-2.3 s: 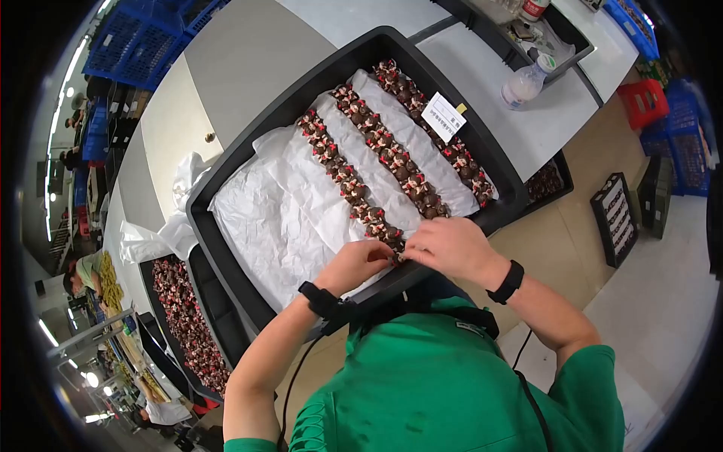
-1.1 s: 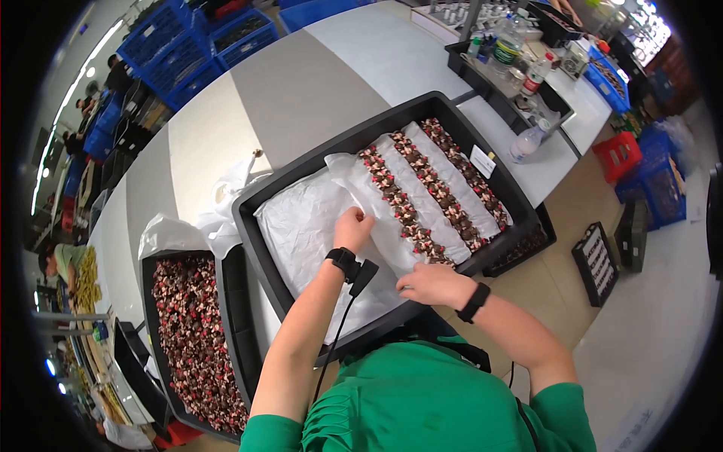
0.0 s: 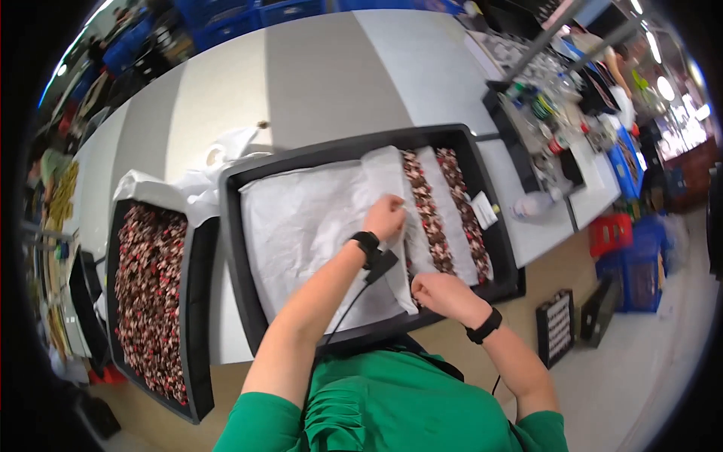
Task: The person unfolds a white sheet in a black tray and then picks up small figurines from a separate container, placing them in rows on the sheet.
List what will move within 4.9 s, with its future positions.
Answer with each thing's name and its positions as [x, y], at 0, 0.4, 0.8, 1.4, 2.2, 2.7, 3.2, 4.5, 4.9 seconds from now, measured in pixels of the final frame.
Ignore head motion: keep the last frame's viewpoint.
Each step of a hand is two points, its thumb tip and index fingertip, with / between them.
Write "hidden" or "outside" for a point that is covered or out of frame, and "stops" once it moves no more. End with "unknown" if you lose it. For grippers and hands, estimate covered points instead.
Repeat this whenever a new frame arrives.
large white paper sheet: [186, 194] [186, 194] [186, 194] [198, 183] [182, 190] [194, 170] [339, 97] [383, 220] [373, 203]
crumpled white paper sheets: hidden hidden hidden hidden hidden hidden [190, 125] [192, 150] [211, 146]
roll of clear plastic film: [215, 156] [215, 156] [215, 156] [215, 156] [343, 120] [306, 123] hidden [344, 126] [327, 112]
pleated white paper sheet: [401, 232] [406, 229] [411, 260] stops
left hand: [405, 212]/[401, 202] [404, 214]/[404, 203] [229, 229]/[218, 221] [208, 207]/[195, 192] [176, 222]/[182, 225] [187, 202]/[187, 195] [178, 171]/[177, 165] [248, 166]/[239, 151] [268, 161]/[269, 153]
right hand: [419, 294]/[418, 289] [416, 278]/[411, 266] [464, 354]/[456, 347] [255, 174]/[248, 165] [345, 128]/[354, 107] [218, 133]/[217, 122] [440, 60]/[434, 55] [350, 136]/[352, 130] [353, 125]/[341, 116]

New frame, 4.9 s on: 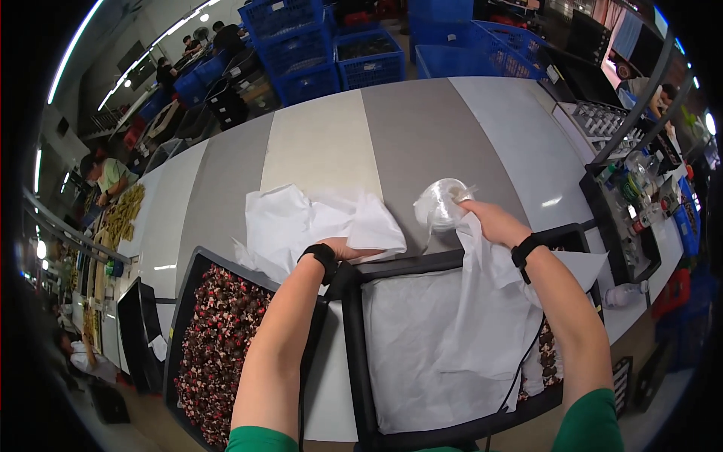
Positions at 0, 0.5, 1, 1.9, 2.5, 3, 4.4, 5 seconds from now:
large white paper sheet: [491, 305] [480, 309] [478, 312] [448, 373] [423, 429] [418, 429] [367, 372] [392, 370]
roll of clear plastic film: [445, 203] [414, 212] [407, 223] stops
left hand: [384, 255]/[376, 240] [404, 255]/[397, 248] [383, 306]/[370, 257] outside outside outside outside [316, 448]/[325, 439]
right hand: [472, 220]/[459, 208] [438, 228]/[425, 216] [480, 223]/[469, 211] outside [501, 438]/[501, 437] outside [481, 345]/[481, 330] [475, 378]/[489, 347]

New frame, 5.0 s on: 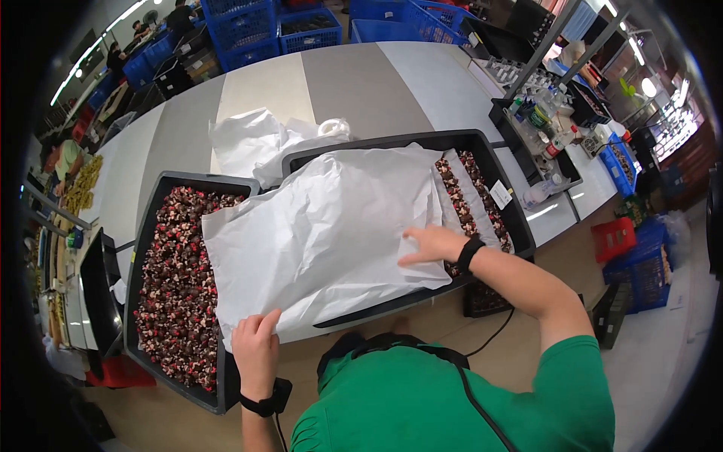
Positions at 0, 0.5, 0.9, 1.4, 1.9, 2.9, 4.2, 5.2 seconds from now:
large white paper sheet: [328, 237] [324, 242] [329, 218] [338, 233] [338, 232] [336, 235] [319, 230] [333, 233]
pleated white paper sheet: [443, 203] [443, 203] [439, 201] [436, 218] [438, 213] [444, 222] [421, 226] [430, 214]
left hand: [268, 335]/[274, 315] [279, 350]/[260, 303] [382, 237]/[379, 224] [403, 234]/[394, 234] [428, 218]/[418, 210] [445, 246]/[423, 222] [374, 230]/[360, 215] [417, 235]/[406, 216]
right hand: [406, 251]/[413, 227] [430, 271]/[432, 264] [443, 250]/[443, 245] [430, 230]/[434, 220] [439, 230]/[442, 221] [398, 165]/[403, 160] [396, 184]/[399, 159] [422, 189]/[422, 168]

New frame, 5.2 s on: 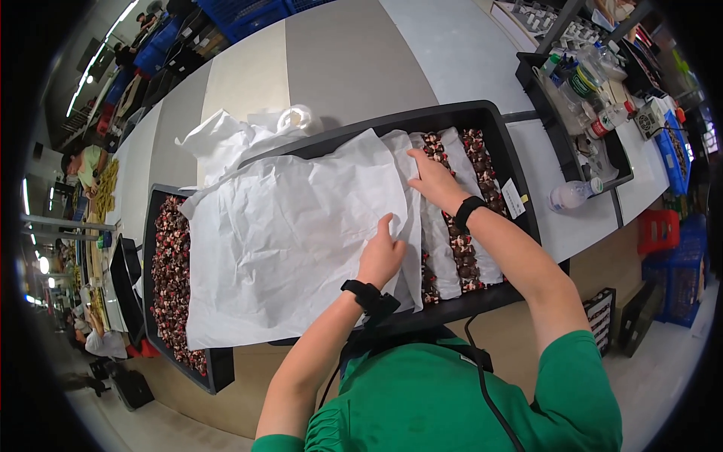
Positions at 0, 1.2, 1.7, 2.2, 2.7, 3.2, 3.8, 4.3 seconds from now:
large white paper sheet: [296, 243] [287, 245] [282, 247] [283, 245] [287, 247] [290, 243] [282, 249] [284, 247]
pleated white paper sheet: [412, 220] [410, 231] [410, 235] [410, 231] [428, 236] stops
left hand: [397, 242]/[387, 217] [397, 242]/[377, 218] [388, 241]/[381, 213] [398, 229]/[396, 220] [409, 246]/[405, 230] [412, 272]/[402, 255] [408, 298]/[408, 282] [413, 296]/[412, 286]
right hand: [411, 182]/[411, 154] [426, 253]/[430, 242] [424, 254]/[423, 247] [427, 254]/[421, 253] [348, 199]/[343, 184] [372, 157]/[369, 151] [368, 162]/[367, 155] [376, 198]/[373, 197]

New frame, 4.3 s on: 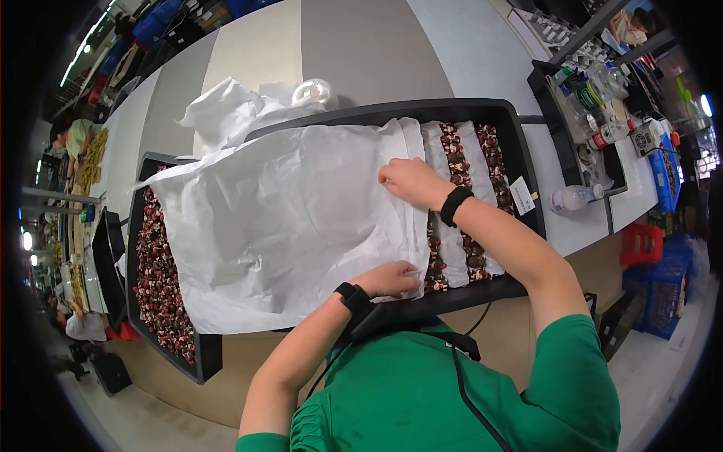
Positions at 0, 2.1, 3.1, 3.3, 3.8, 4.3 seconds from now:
large white paper sheet: [288, 226] [302, 225] [307, 220] [308, 221] [304, 225] [300, 226]
left hand: [419, 284]/[416, 274] [343, 186]/[338, 157] [403, 269]/[404, 227] [402, 269]/[405, 229] [252, 308]/[241, 293] [222, 281]/[227, 274]
right hand: [388, 182]/[386, 181] [388, 187]/[381, 162] stops

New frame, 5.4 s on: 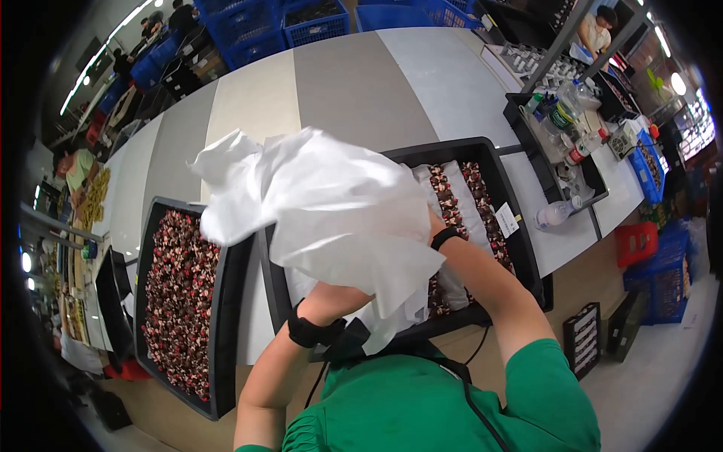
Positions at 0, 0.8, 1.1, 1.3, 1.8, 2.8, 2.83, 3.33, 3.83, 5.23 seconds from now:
large white paper sheet: [345, 220] [481, 245] [474, 245] [467, 233] [459, 239] [464, 257] [470, 259] [461, 266] [456, 270] [492, 250]
left hand: [387, 280]/[389, 255] [455, 221]/[458, 195] [448, 213]/[449, 184] [440, 203]/[443, 179] [397, 214]/[388, 194] [423, 214]/[404, 191] [425, 214]/[406, 190] [423, 219]/[405, 194] stops
right hand: [389, 222]/[382, 206] [389, 225]/[380, 210] [400, 219]/[392, 204] [405, 216]/[396, 201] [418, 230]/[409, 215] [533, 305]/[527, 287] [543, 317]/[536, 299] [527, 333]/[535, 285] [523, 337]/[524, 311] [588, 178]/[581, 173]

